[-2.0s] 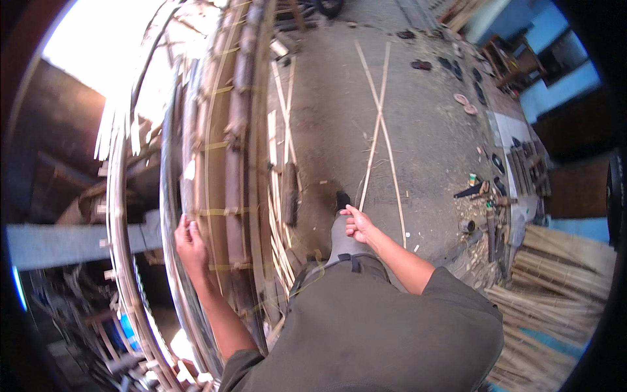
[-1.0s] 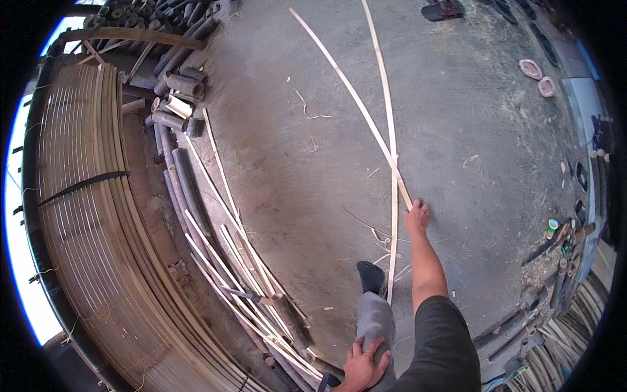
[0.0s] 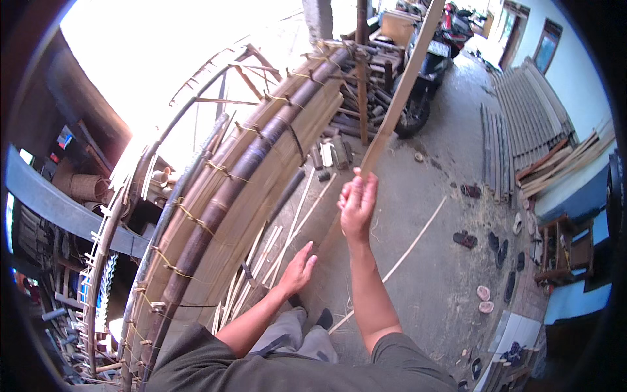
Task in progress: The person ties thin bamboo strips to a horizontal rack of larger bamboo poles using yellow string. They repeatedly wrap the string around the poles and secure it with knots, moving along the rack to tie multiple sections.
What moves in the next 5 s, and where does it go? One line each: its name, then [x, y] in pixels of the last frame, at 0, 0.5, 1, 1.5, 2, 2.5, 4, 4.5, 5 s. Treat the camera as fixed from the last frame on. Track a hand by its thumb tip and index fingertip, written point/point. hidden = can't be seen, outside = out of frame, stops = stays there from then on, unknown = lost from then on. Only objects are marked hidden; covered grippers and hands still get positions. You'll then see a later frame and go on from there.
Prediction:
thin pale bamboo strip: [357, 191] [199, 205] [213, 201] [256, 107] [276, 98] [292, 85] [270, 94] stops
left hand: [314, 261]/[310, 247] [159, 287]/[164, 295] [150, 269]/[148, 274] [280, 100]/[273, 99] [299, 81]/[298, 83] [315, 72]/[314, 74] [320, 58]/[317, 62] [332, 57]/[331, 61] [307, 47]/[308, 49]
right hand: [357, 182]/[354, 176] [202, 200]/[206, 194] [270, 169]/[269, 173] [331, 138]/[329, 143] [363, 104]/[361, 108] [339, 77]/[336, 81] [355, 62]/[352, 65] [312, 36]/[317, 44] [350, 62]/[356, 67]

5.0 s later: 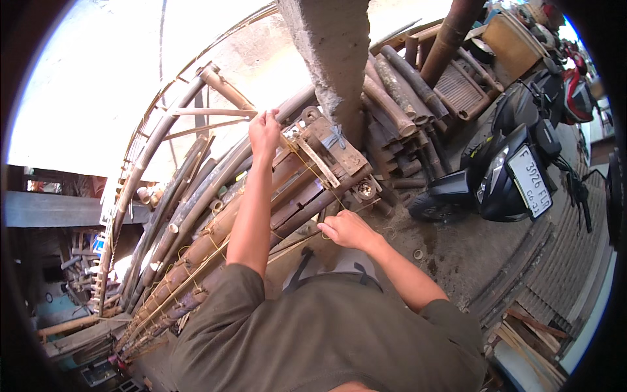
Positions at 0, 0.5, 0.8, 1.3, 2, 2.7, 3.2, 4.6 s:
yellow string: [221, 244] [225, 242] [222, 249] [237, 249] [253, 215] stops
yellow string: hidden hidden [188, 285] [188, 285] [188, 285] [185, 259] [225, 246] [260, 210]
left hand: [274, 121]/[279, 121] [209, 211]/[204, 204] [230, 243]/[224, 236] [223, 243]/[226, 241] [184, 240]/[185, 234] [196, 271]/[199, 266] [183, 230]/[187, 228] [156, 266]/[162, 264]
right hand: [319, 227]/[332, 231] [247, 286]/[247, 288] [203, 263]/[202, 259] [222, 285]/[236, 285] [216, 307]/[217, 304] [173, 279]/[185, 281] [202, 312]/[213, 313] [187, 320]/[197, 322]

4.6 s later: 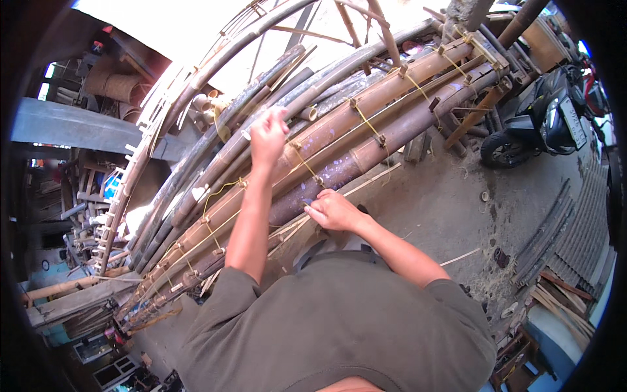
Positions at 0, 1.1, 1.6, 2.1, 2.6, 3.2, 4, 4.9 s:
yellow string: [308, 167] [209, 203] [250, 208] [247, 202] [247, 202] [247, 202] hidden hidden
yellow string: hidden [207, 242] [210, 239] [213, 236] [166, 233] [214, 242] [218, 233] [218, 233]
yellow string: hidden hidden hidden hidden [175, 271] [174, 263] [174, 252] [186, 262]
left hand: [281, 116]/[288, 117] [254, 198]/[258, 194] [236, 147]/[242, 147] [225, 228]/[221, 219] [215, 228]/[221, 224] [207, 186]/[211, 182] [191, 249]/[194, 244] [170, 224]/[170, 216]
right hand: [308, 213]/[322, 218] [222, 194]/[236, 204] [263, 250]/[273, 249] [235, 246]/[231, 249] [177, 239]/[190, 246] [220, 278]/[225, 273] [162, 240]/[173, 241] [200, 295]/[203, 291]

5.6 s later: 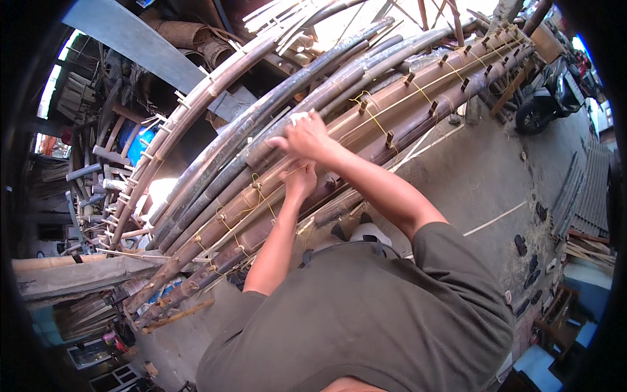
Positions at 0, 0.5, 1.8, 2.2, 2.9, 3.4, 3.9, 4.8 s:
yellow string: [302, 157] [329, 167] [316, 167] [316, 167] [316, 167] [316, 167] [316, 167] hidden
yellow string: [265, 199] [265, 199] [250, 232] [262, 204] stops
yellow string: hidden hidden [221, 236] [221, 238] [220, 242] [233, 243] [236, 231] [245, 224]
yellow string: hidden hidden hidden hidden [168, 280] [168, 280] [168, 280] [152, 284]
left hand: [314, 159]/[314, 155] [307, 147]/[310, 149] [263, 201]/[266, 198] [242, 151]/[249, 151] [241, 231]/[236, 221] [233, 228]/[237, 226] [219, 184]/[222, 180] [209, 245]/[215, 243]
right hand: [277, 148]/[296, 145] [325, 218]/[335, 222] [241, 220]/[256, 227] [272, 250]/[286, 252] [202, 245]/[206, 248] [232, 271]/[245, 271] [241, 277]/[247, 272] [173, 237]/[187, 245]

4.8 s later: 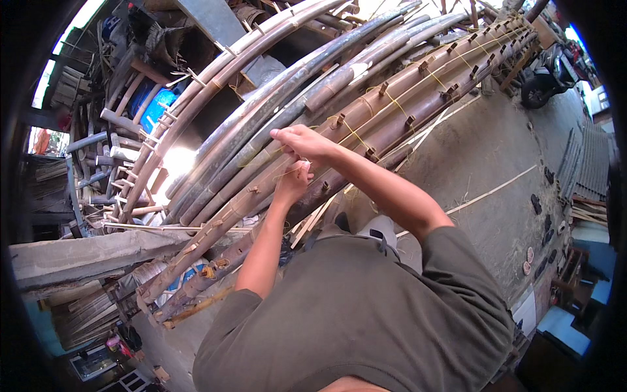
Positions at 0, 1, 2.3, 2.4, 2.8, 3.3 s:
thin pale bamboo strip: [451, 211] [451, 211] [451, 211] [451, 211] [473, 202] [506, 190]
yellow string: [292, 165] [402, 191] hidden hidden hidden hidden
left hand: [305, 165]/[306, 167] [306, 105]/[296, 98] [455, 167]/[448, 161] [454, 169]/[448, 161] [470, 170]/[465, 159] [469, 174]/[462, 165]
right hand: [276, 139]/[288, 155] [441, 184]/[435, 196] [492, 198]/[488, 201] [491, 195]/[488, 198] [471, 197]/[471, 205] [504, 189]/[504, 192]

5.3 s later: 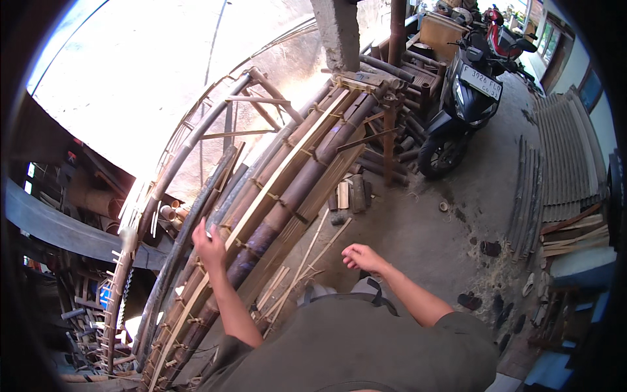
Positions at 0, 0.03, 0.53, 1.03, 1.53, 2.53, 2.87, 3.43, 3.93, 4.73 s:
thin pale bamboo strip: [240, 223] [240, 223] [278, 177] [290, 177] [286, 156] [316, 112] stops
yellow string: hidden hidden hidden [301, 140] [301, 140] [301, 140] [301, 140] [301, 140] [295, 148] [286, 161]
left hand: [213, 227]/[203, 219] [222, 215]/[212, 206] [316, 130]/[312, 126] [328, 129]/[326, 130] [328, 124]/[326, 127] [345, 98]/[340, 104] [354, 93]/[352, 95] [346, 90]/[349, 92] [314, 90]/[308, 92] [301, 159]/[300, 160]
right hand: [346, 251]/[343, 255] [353, 244]/[349, 248] [387, 190]/[382, 193] [357, 148]/[354, 155] [301, 115]/[304, 119] [385, 107]/[380, 110] [326, 96]/[324, 103] [375, 114]/[382, 119] [368, 118]/[375, 123] [270, 154]/[274, 155]

